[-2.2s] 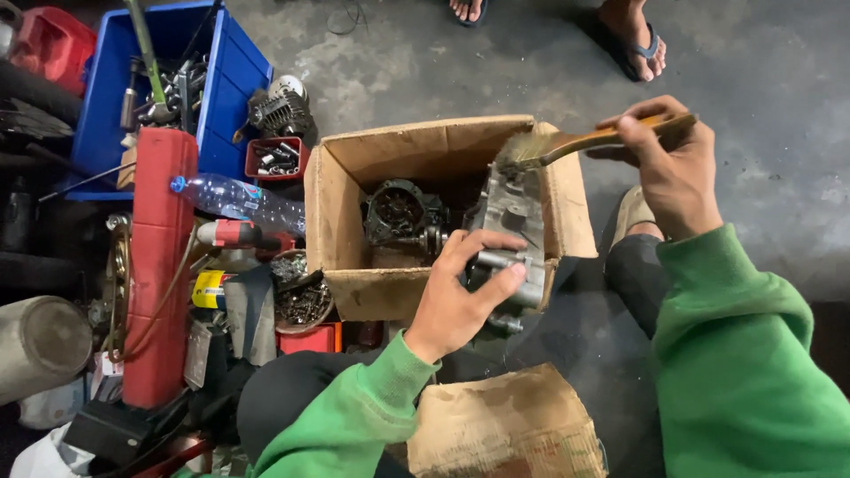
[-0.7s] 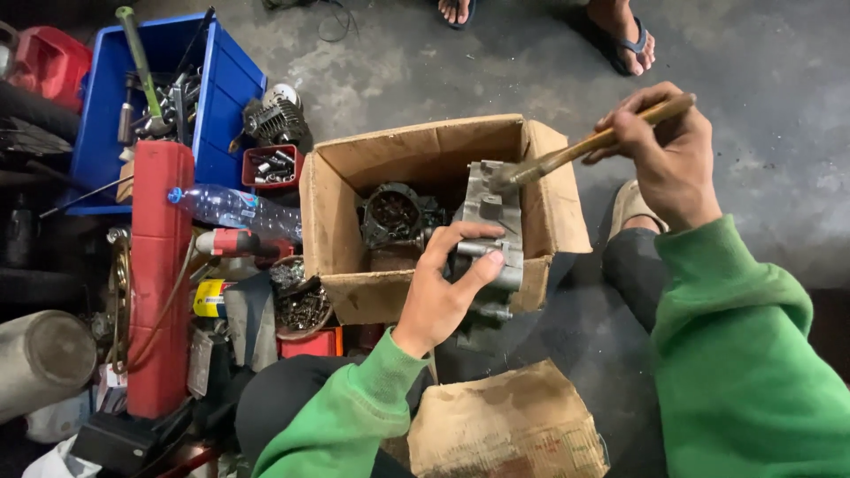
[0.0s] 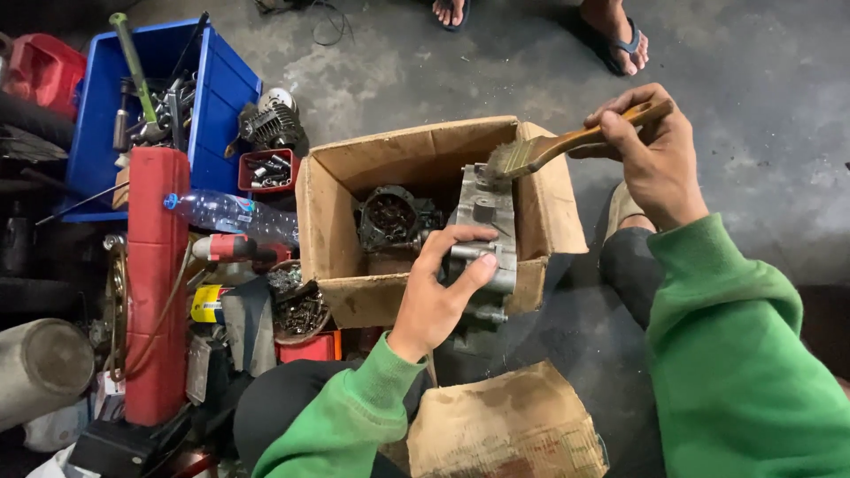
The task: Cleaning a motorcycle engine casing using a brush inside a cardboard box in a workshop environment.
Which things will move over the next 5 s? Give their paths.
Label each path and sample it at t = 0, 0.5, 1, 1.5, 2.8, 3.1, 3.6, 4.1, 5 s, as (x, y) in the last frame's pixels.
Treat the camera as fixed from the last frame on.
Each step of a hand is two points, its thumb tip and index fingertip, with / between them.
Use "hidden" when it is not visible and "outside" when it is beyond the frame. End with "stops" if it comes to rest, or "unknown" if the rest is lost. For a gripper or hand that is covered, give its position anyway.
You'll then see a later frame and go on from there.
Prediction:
gray metal engine casing: (483, 250) (485, 250) (482, 248) (477, 244) (477, 250) (476, 244) (465, 236) (472, 245) (472, 246)
left hand: (491, 260)/(495, 241) (492, 261)/(495, 241) (489, 263)/(492, 242) (472, 248)/(448, 206) (441, 239)/(451, 200) (436, 216)/(456, 196) (444, 208)/(450, 177) (452, 223)/(454, 185) (450, 226)/(452, 188)
right hand: (603, 112)/(611, 112) (594, 111)/(600, 118) (610, 102)/(613, 110) (600, 113)/(603, 114) (617, 97)/(615, 108) (605, 105)/(608, 112) (596, 113)/(603, 118) (612, 109)/(621, 113) (590, 120)/(598, 121)

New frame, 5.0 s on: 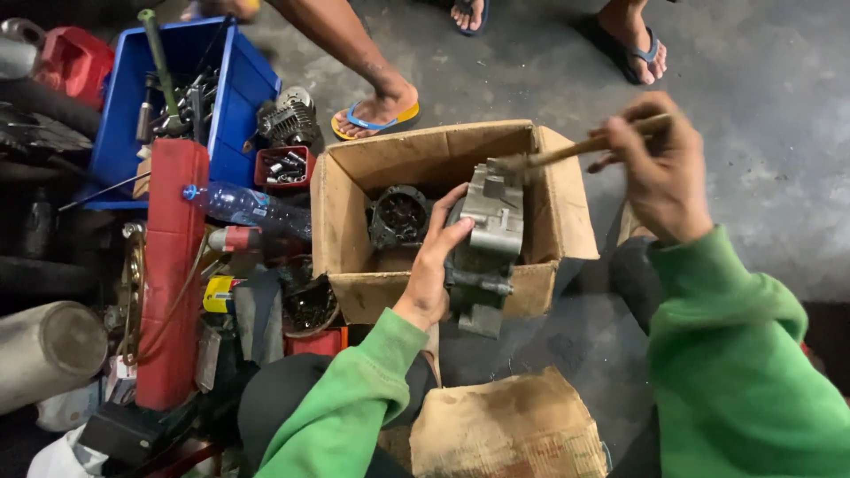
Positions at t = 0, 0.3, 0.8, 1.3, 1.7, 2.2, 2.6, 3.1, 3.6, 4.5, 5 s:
gray metal engine casing: (487, 244) (484, 243) (484, 241) (486, 244) (487, 245) (485, 243) (484, 243) (486, 247) (495, 253) (499, 261) (499, 259)
wooden-handled paintbrush: (584, 146) (587, 136) (587, 144) (590, 135) (593, 131) (586, 137) (584, 142) (581, 142) (569, 139) (575, 136) (567, 145)
left hand: (467, 222)/(470, 186) (463, 220)/(468, 187) (461, 223)/(465, 185) (465, 230)/(467, 187) (467, 234)/(469, 190) (465, 232)/(467, 189) (464, 228)/(463, 183) (469, 233)/(467, 186) (481, 259)/(472, 204) stops
right hand: (609, 123)/(618, 125) (609, 119)/(621, 118) (615, 119)/(622, 121) (629, 111)/(632, 113) (645, 99)/(638, 108) (619, 102)/(620, 117) (588, 123)/(575, 134) (586, 125)/(576, 130) (566, 143)/(559, 129) (593, 131)/(604, 98) (576, 136)/(582, 124)

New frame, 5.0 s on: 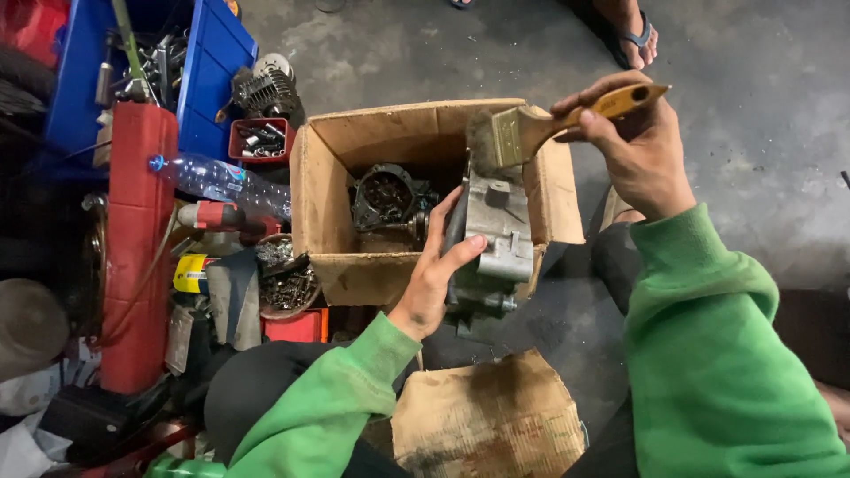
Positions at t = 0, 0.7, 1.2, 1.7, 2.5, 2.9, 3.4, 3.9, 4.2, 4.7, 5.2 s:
gray metal engine casing: (493, 242) (493, 229) (485, 229) (482, 225) (484, 225) (486, 231) (492, 236) (492, 235) (496, 238) (504, 247) (512, 257)
wooden-handled paintbrush: (568, 122) (569, 118) (591, 108) (582, 120) (605, 108) (579, 124) (598, 118) (594, 108) (578, 123) (595, 109) (572, 120)
left hand: (477, 240)/(466, 188) (475, 231)/(467, 183) (462, 213)/(458, 173) (458, 211)/(457, 170) (462, 218)/(458, 173) (464, 224)/(463, 173) (479, 237)/(467, 171) (495, 263)/(473, 178) (504, 269)/(469, 178) (515, 290)/(475, 188) (522, 302)/(481, 198)
right hand: (579, 114)/(586, 100) (578, 104)/(587, 97) (626, 77)/(623, 83) (611, 97)/(619, 94) (639, 89)/(652, 72) (608, 110)/(622, 93) (636, 93)/(646, 79) (639, 85)/(647, 71) (611, 102)/(623, 85) (641, 72)/(647, 56) (604, 83)/(619, 70)

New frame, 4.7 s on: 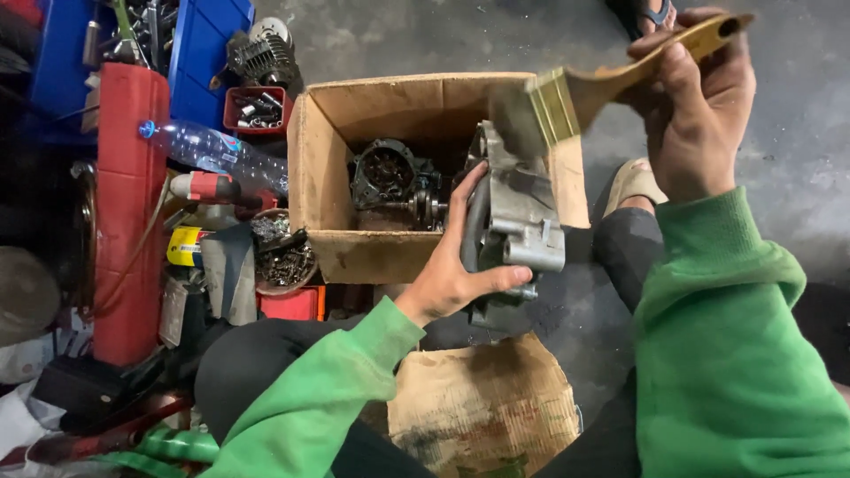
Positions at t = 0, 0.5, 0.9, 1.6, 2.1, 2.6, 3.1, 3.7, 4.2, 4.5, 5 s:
gray metal engine casing: (514, 228) (521, 239) (526, 239) (531, 239) (524, 225) (509, 221) (510, 221) (508, 219) (506, 217) (506, 215) (503, 221)
wooden-handled paintbrush: (619, 82) (592, 95) (597, 88) (608, 86) (620, 80) (626, 75) (627, 84) (619, 89) (629, 102) (636, 87) (627, 109)
left hand: (524, 274)/(486, 164) (530, 287)/(491, 176) (534, 290)/(501, 178) (538, 291)/(508, 180) (525, 268)/(499, 168) (511, 256)/(484, 164) (510, 255)/(486, 164) (506, 248)/(482, 160) (504, 244)/(480, 158) stops
right hand: (674, 43)/(682, 25) (632, 54)/(648, 40) (624, 58)/(662, 43) (638, 50)/(674, 39) (657, 41)/(685, 31) (676, 34)/(696, 27) (679, 45)/(697, 35) (644, 53)/(676, 51) (645, 46)/(646, 80) (629, 73)/(630, 73) (663, 40)/(650, 64)

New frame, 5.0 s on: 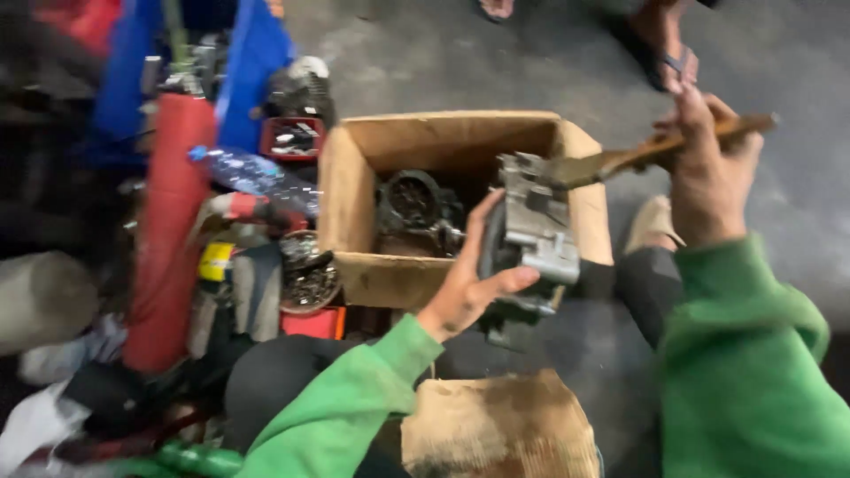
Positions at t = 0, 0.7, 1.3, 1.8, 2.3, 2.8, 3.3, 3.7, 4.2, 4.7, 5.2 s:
gray metal engine casing: (531, 250) (524, 229) (523, 223) (524, 224) (519, 226) (517, 224) (514, 224) (512, 220) (511, 221) (518, 231) (521, 249)
wooden-handled paintbrush: (651, 150) (608, 148) (601, 157) (597, 158) (597, 136) (590, 136) (593, 134) (586, 136) (582, 139) (584, 139) (598, 147)
left hand: (528, 274)/(506, 192) (525, 225)/(505, 161) (526, 217)/(517, 149) (526, 216)/(517, 148) (523, 216)/(513, 151) (519, 214)/(509, 152) (517, 213)/(508, 153) (513, 209)/(504, 154) (512, 208)/(501, 156) (517, 227)/(506, 167) (502, 250)/(513, 212)
right hand: (686, 89)/(673, 110) (615, 136)/(610, 144) (593, 162)/(594, 155) (588, 166)/(592, 151) (595, 135)/(607, 123) (593, 133)/(603, 125) (596, 127)/(605, 123) (590, 134)/(596, 130) (581, 138)/(591, 131) (588, 132)/(600, 135) (607, 135)/(616, 137)

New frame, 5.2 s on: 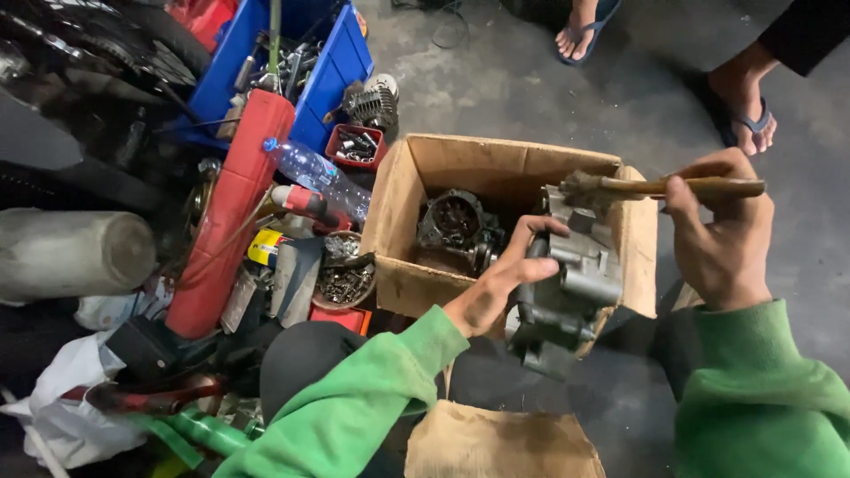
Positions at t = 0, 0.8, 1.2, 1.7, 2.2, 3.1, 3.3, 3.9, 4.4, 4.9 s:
gray metal engine casing: (567, 276) (573, 279) (570, 277) (574, 289) (569, 287) (573, 291) (576, 288) (572, 287) (574, 292) (571, 285)
wooden-handled paintbrush: (661, 189) (646, 190) (680, 180) (694, 182) (709, 177) (690, 188) (679, 181) (710, 175) (686, 178) (686, 172)
left hand: (548, 273)/(564, 238) (574, 275)/(561, 260) (571, 280)/(561, 257) (574, 287)/(564, 261) (570, 291)/(560, 265) (575, 297)/(567, 267) (577, 294)/(569, 267) (573, 294)/(567, 266) (577, 300)/(568, 268) (574, 290)/(566, 260)
right hand: (673, 178)/(682, 181) (640, 193)/(640, 183) (698, 162)/(681, 164) (751, 149)/(714, 154) (773, 153)/(738, 152) (735, 160)/(708, 162) (696, 168)/(687, 159) (764, 160)/(744, 148) (737, 149)/(710, 155) (714, 162)/(706, 150)

